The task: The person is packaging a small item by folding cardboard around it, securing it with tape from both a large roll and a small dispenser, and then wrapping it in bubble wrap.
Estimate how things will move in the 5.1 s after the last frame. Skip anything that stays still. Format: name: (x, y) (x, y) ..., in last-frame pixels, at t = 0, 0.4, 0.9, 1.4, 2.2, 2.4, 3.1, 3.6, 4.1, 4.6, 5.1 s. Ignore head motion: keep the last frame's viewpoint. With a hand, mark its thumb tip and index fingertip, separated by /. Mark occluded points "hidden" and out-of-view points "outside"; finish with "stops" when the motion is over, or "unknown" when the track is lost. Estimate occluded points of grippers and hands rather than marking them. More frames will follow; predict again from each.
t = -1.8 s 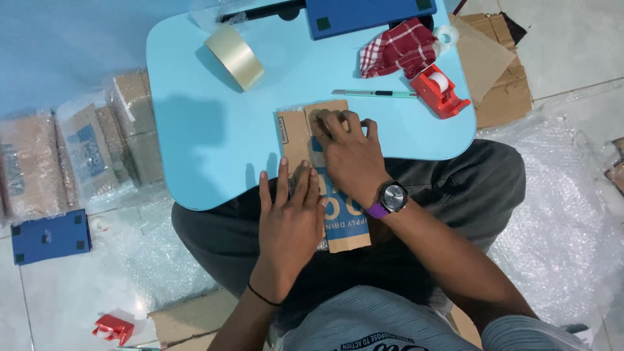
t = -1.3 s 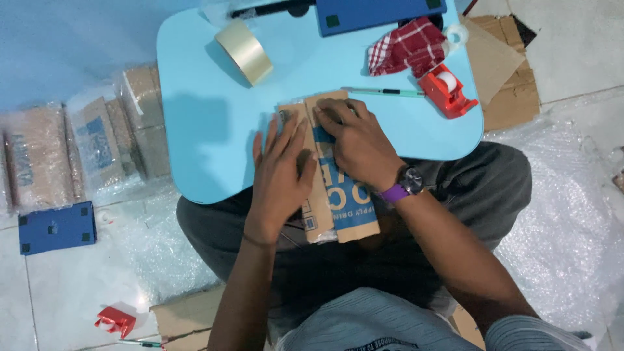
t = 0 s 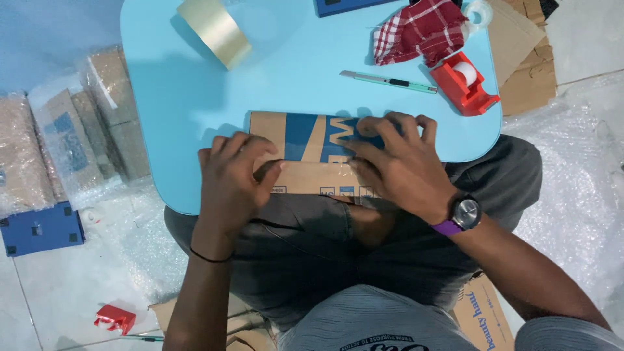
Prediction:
cardboard package with blue print: (327, 154) (325, 155) (307, 157) (329, 177) (351, 196) (363, 176) (351, 188) (353, 196) (303, 181) (310, 295) (328, 251)
left hand: (281, 167)/(275, 151) (263, 162)/(240, 134) (287, 198)/(240, 146) (299, 201)/(298, 174) (300, 217)/(296, 197) (310, 216)/(302, 195) (355, 253)/(341, 214) (355, 267)/(352, 238) (341, 252)/(334, 230) (326, 235)/(330, 216) (304, 244)/(302, 183)
right hand: (356, 165)/(354, 149) (388, 162)/(385, 143) (409, 190)/(394, 153) (377, 198)/(385, 152) (414, 150)/(403, 165) (470, 144)/(415, 136) (365, 220)/(366, 219) (365, 230)/(367, 231) (356, 229)/(338, 200) (335, 300)/(312, 301) (360, 224)/(322, 244)

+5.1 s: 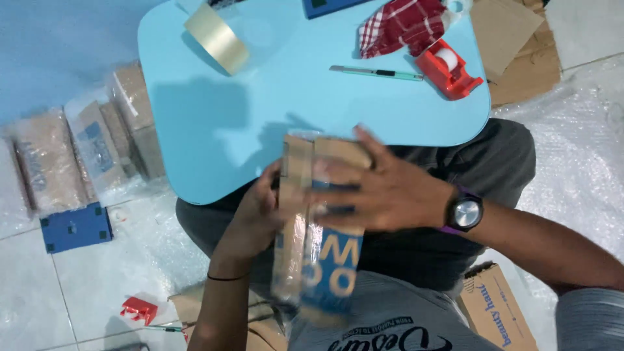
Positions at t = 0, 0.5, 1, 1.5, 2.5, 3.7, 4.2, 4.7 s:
cardboard package with blue print: (320, 224) (343, 201) (335, 206) (319, 199) (303, 166) (348, 176) (326, 176) (354, 150)
left hand: (295, 217)/(294, 160) (328, 210)/(326, 184) (324, 193)/(323, 193) (309, 177)/(305, 194) (296, 168)/(297, 174) (227, 182)/(247, 155) (288, 203)/(274, 191) (301, 227)/(301, 196)
right hand: (353, 200)/(312, 217) (340, 192)/(357, 125) (336, 203)/(347, 169) (334, 206)/(336, 182) (337, 212)/(346, 172) (395, 188)/(397, 168) (387, 175)/(386, 163) (365, 165)/(369, 160)

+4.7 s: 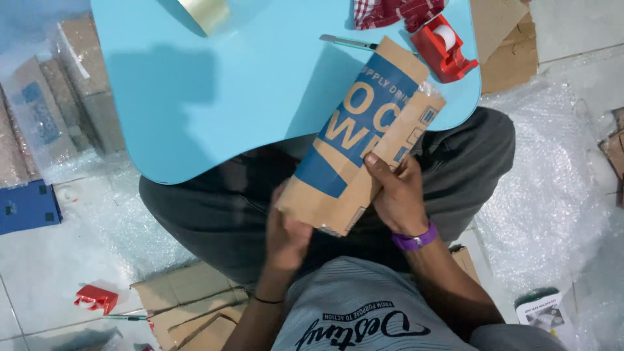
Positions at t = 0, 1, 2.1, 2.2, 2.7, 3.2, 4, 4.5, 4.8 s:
cardboard package with blue print: (361, 138) (333, 159) (318, 115) (321, 104) (333, 91) stops
large clear tape roll: (205, 12) (205, 12) (205, 12) (205, 12) (205, 12) outside outside stops
small clear plastic scrap: hidden hidden hidden hidden outside outside outside (389, 118) (394, 184)
left hand: (296, 219)/(295, 184) (337, 207)/(328, 200) (348, 197)/(347, 176) (326, 196)/(326, 185) (196, 49)/(164, 24) outside outside (364, 152)/(374, 129) (355, 152)/(333, 119)
right hand: (367, 155)/(371, 150) (339, 162)/(345, 149) (394, 150)/(381, 140) (408, 139)/(396, 131) (406, 135)/(398, 119) (410, 142)/(399, 136) (407, 154)/(395, 150) (415, 169)/(401, 121) (388, 194)/(377, 151)

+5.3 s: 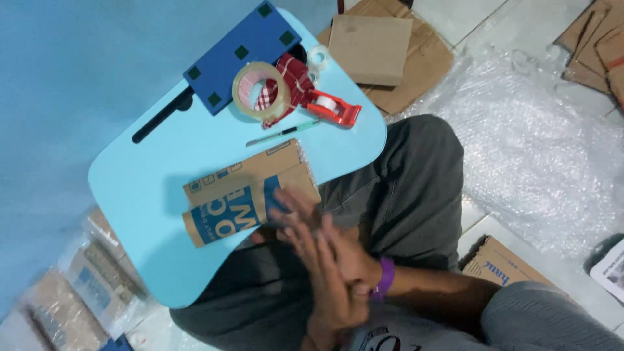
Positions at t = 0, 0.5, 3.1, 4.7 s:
small clear plastic scrap: (327, 222) (342, 212) hidden hidden
left hand: (358, 283)/(321, 233) (343, 233)/(326, 206) unknown
right hand: (322, 229)/(287, 209) (342, 210)/(334, 211) unknown

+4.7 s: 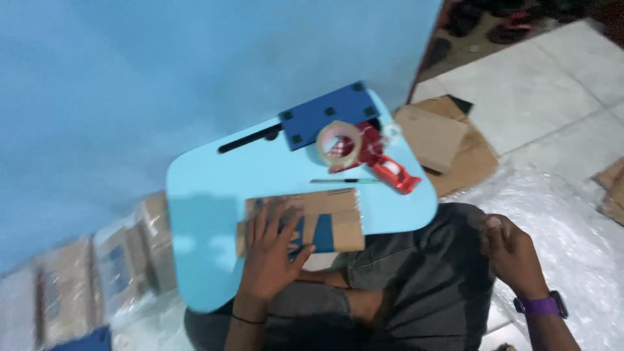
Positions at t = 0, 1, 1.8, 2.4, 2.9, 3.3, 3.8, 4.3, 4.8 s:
cardboard package with blue print: (302, 222) (302, 222) (284, 225) (290, 226) (296, 234) (283, 225) stops
left hand: (312, 245)/(301, 210) (307, 235)/(284, 204) (294, 258)/(295, 229) (293, 257)/(285, 226) (271, 281)/(264, 248) (243, 236)/(227, 228) (265, 244)/(240, 221) (267, 247)/(244, 222) (266, 242)/(248, 221)
right hand: (490, 223)/(478, 229) (623, 257)/outside (326, 245)/(307, 223) (331, 239)/(315, 213) (356, 241)/(337, 217) (324, 191)/(331, 169) (322, 205)/(322, 185) (324, 212)/(325, 185) (325, 209)/(326, 185)

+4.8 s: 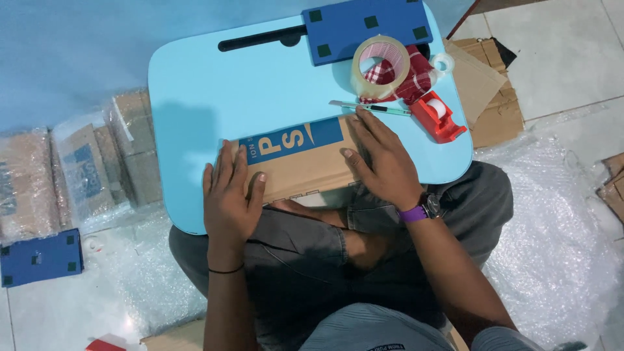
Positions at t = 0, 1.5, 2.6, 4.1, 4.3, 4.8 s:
bubble wrap sheet: (558, 224) (560, 181) (572, 196) (578, 201) (622, 181) (441, 69)
left hand: (266, 177)/(245, 148) (489, 190)/(503, 180) (530, 213)/(538, 201) (586, 152)/(590, 152) (588, 131)/(586, 128) outside/(336, 13)
right hand: (345, 150)/(350, 119) (542, 230)/(543, 230) (516, 227)/(549, 219) (545, 246)/(549, 220) outside/(605, 184) (536, 46)/(521, 41)

